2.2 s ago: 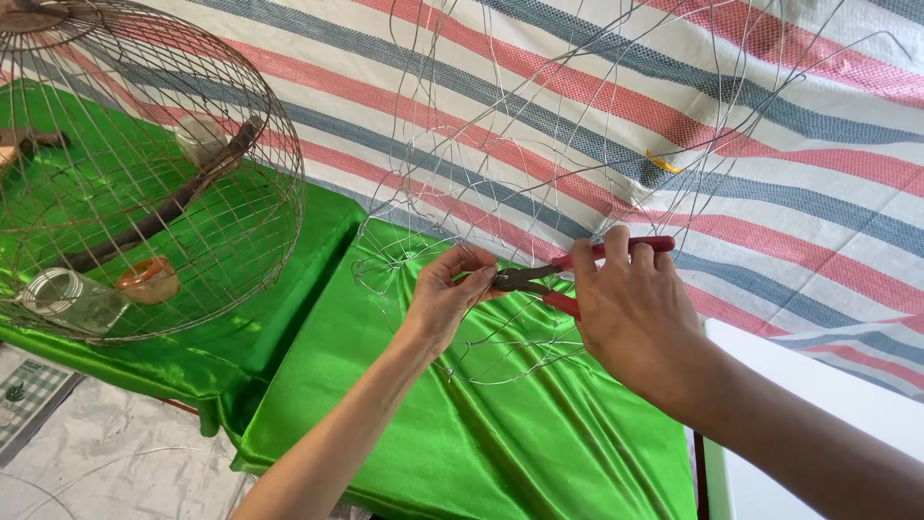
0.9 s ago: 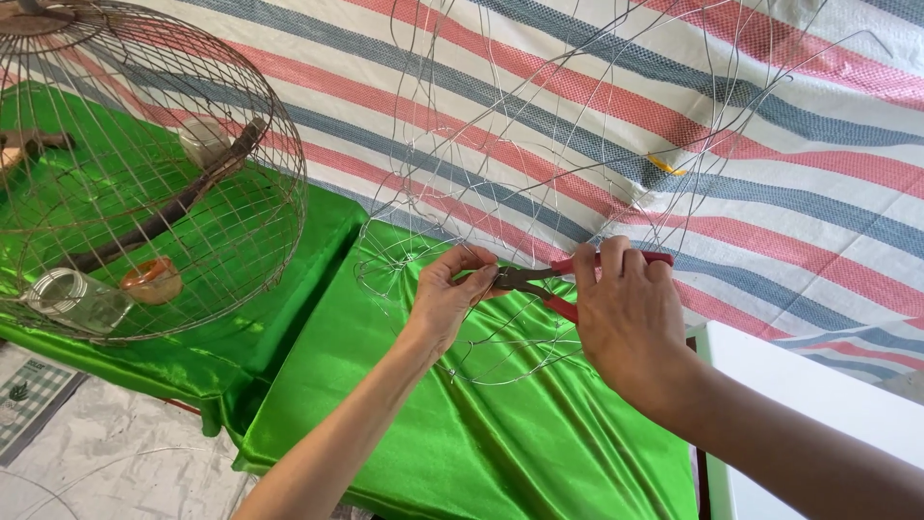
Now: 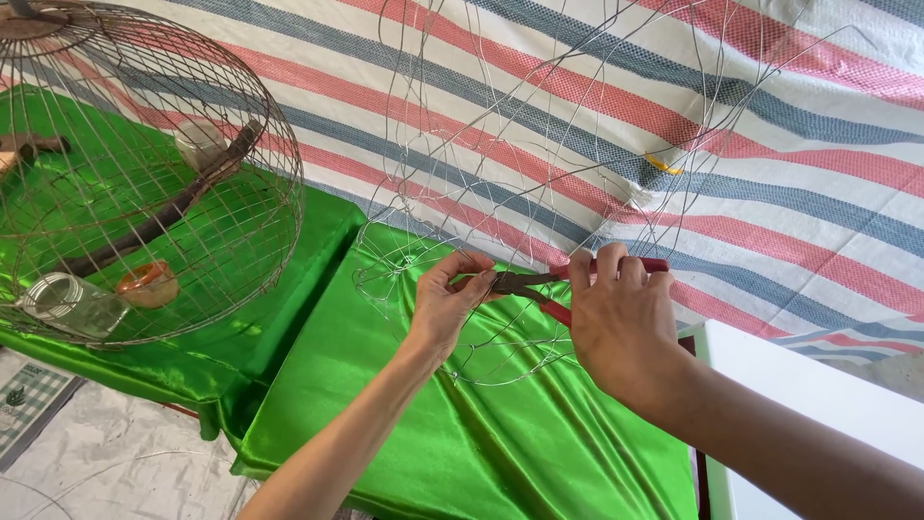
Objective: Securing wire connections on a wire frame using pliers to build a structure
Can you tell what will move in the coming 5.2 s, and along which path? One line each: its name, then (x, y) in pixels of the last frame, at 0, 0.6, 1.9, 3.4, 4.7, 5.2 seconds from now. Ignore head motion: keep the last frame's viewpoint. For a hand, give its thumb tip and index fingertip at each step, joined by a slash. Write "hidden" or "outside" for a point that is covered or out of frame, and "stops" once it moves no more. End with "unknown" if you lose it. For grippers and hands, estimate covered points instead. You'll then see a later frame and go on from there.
red-handled pliers: (563, 290) (559, 292) (554, 292) (616, 418) stops
unfinished silver wire frame: (523, 221) (524, 220) (516, 222) (529, 242) (522, 246) (528, 233)
left hand: (492, 273)/(487, 261) (494, 272)/(491, 262) (489, 273)/(488, 260) (466, 285)/(493, 303) (381, 183)/(392, 211) (360, 175)/(376, 195)
right hand: (590, 312)/(591, 255) (590, 318)/(595, 263) (584, 309)/(588, 274) (636, 365)/(641, 342) (652, 295)/(664, 267) (696, 280)/(713, 247)

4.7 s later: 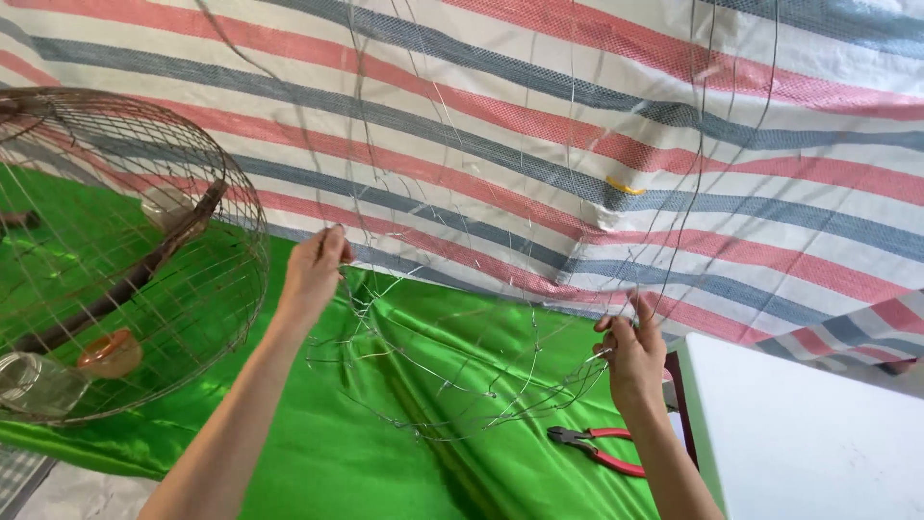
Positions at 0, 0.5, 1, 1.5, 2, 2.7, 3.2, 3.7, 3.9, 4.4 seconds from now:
unfinished silver wire frame: (484, 282) (483, 270) (495, 296) (506, 309) (518, 317) (524, 318) stops
left hand: (338, 233)/(352, 259) (314, 228)/(331, 246) (335, 241)/(355, 249) (368, 298)/(368, 268) (356, 313)/(365, 307) (362, 324)/(368, 313) (375, 323)/(366, 292) (381, 330)/(381, 324) (387, 330)/(384, 324) (376, 327)/(376, 317)
right hand: (618, 318)/(628, 290) (652, 303)/(664, 269) (653, 292)/(657, 269) (641, 342)/(639, 317) (650, 349)/(653, 329) (653, 351)/(645, 336) (657, 352)/(650, 340) (655, 359)/(651, 343) (658, 359)/(651, 347) (654, 351)/(648, 347)

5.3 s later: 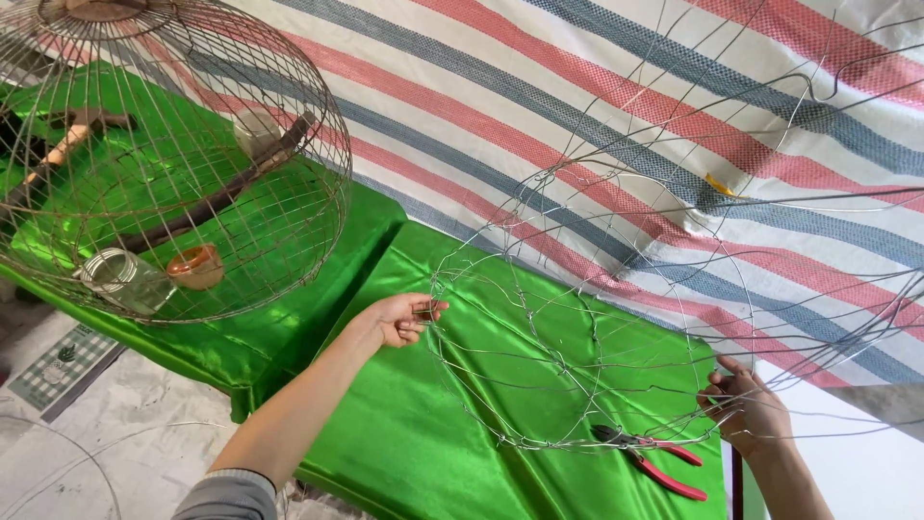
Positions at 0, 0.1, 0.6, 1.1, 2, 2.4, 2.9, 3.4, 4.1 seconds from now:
left hand: (433, 300)/(447, 308) (432, 300)/(448, 310) (433, 300)/(446, 301) (436, 301)/(447, 300) (423, 305)/(440, 312) (427, 293)/(441, 299) (430, 280)/(436, 287) (436, 287)/(433, 293) (420, 285)/(425, 283)

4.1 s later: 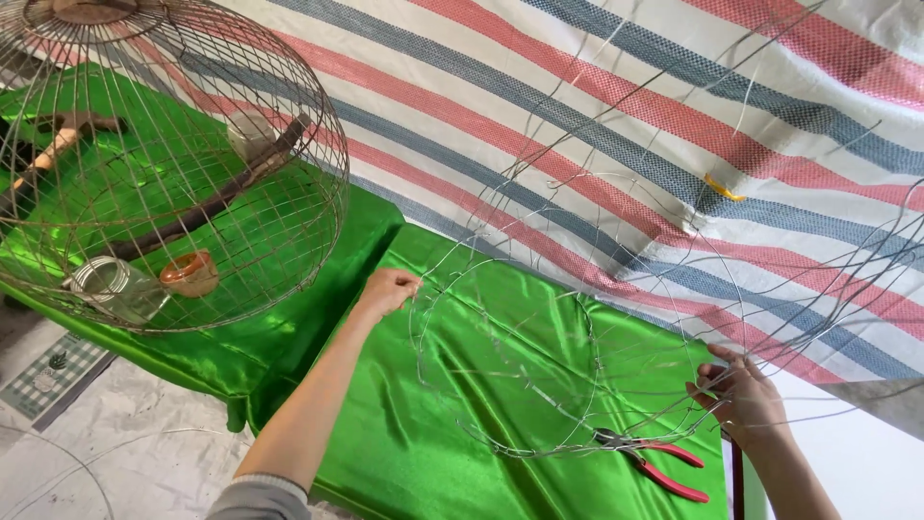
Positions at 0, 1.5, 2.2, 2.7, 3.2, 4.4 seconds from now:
unfinished silver wire frame: (589, 303) (581, 322) (584, 307) (587, 305) (579, 301) (555, 287)
left hand: (416, 287)/(421, 285) (445, 276)/(446, 277) (468, 249)/(477, 216) (473, 233)/(472, 205) (473, 221)/(466, 213) (421, 205)/(427, 203)
right hand: (736, 354)/(712, 350) (730, 362)/(706, 359) (736, 365)/(715, 353) (724, 378)/(735, 351) (717, 373)/(727, 346) (713, 346)/(713, 328)

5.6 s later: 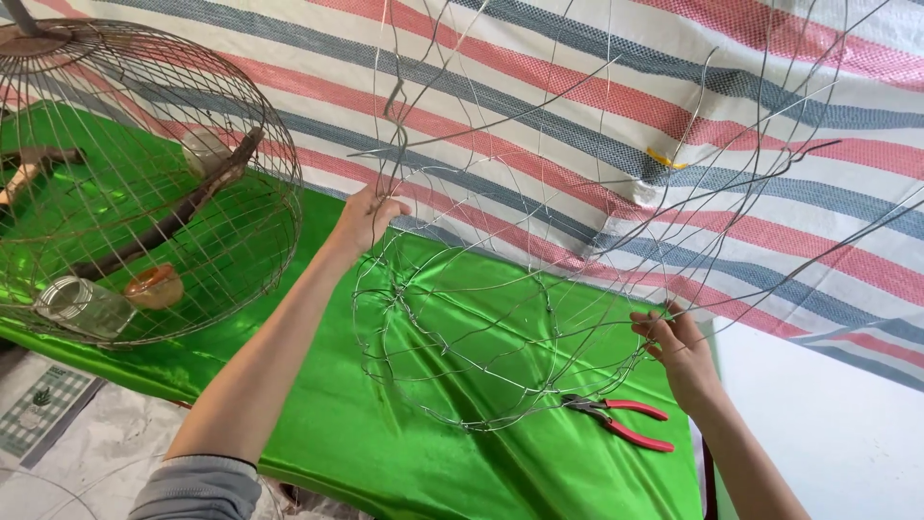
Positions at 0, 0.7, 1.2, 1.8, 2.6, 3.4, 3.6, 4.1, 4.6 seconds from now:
unfinished silver wire frame: (520, 267) (521, 273) (527, 270) (558, 233) (521, 255) (508, 235) (497, 231) (493, 242) (476, 257)
left hand: (398, 214)/(406, 209) (403, 198)/(397, 162) (398, 187)/(397, 168) (425, 218)/(411, 180) (415, 268)/(379, 225) (397, 128)/(399, 118) (401, 123)/(399, 120) (420, 133)/(409, 113) (384, 136)/(390, 121)
right hand: (655, 319)/(665, 299) (693, 312)/(686, 282) (696, 293)/(690, 272) (692, 183)/(692, 171) (647, 230)/(644, 214) (675, 286)/(657, 276) (644, 299)/(629, 291) (587, 343)/(587, 340) (578, 380)/(573, 366)

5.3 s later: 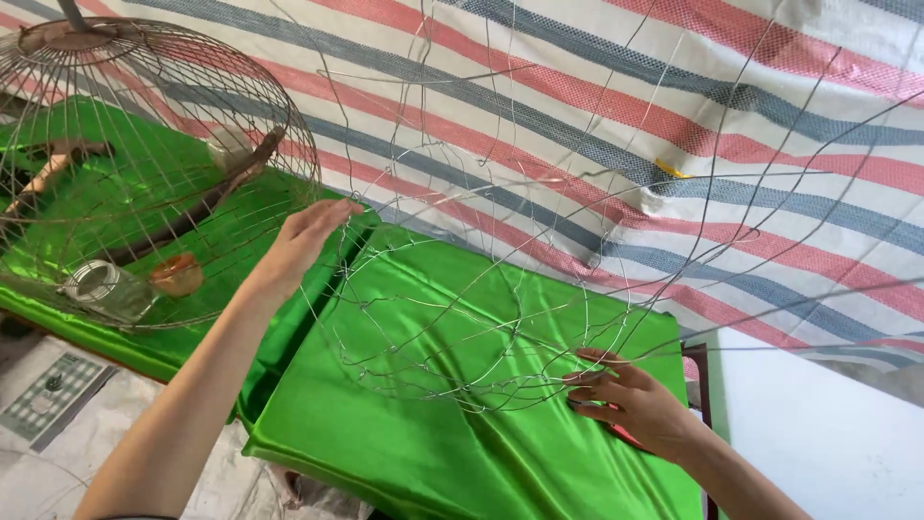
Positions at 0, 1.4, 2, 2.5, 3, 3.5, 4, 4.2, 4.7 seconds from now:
unfinished silver wire frame: (476, 267) (471, 259) (487, 270) (537, 272) (530, 284) (526, 289) (523, 295) (525, 296) (519, 289)
left hand: (344, 207)/(363, 208) (330, 247)/(332, 247) (322, 214)/(327, 218) (401, 248)/(405, 240) (424, 214)/(421, 180) (425, 217)/(421, 190) (421, 206)/(425, 201) (432, 202)/(428, 209) (425, 208)/(430, 215)
right hand: (591, 386)/(578, 356) (616, 287)/(608, 289) (662, 283)/(649, 251) (682, 343)/(677, 312) (678, 351)/(668, 323) (672, 349)/(661, 321) (686, 357)/(672, 333) (735, 386)/(705, 399) (689, 395)/(645, 387)

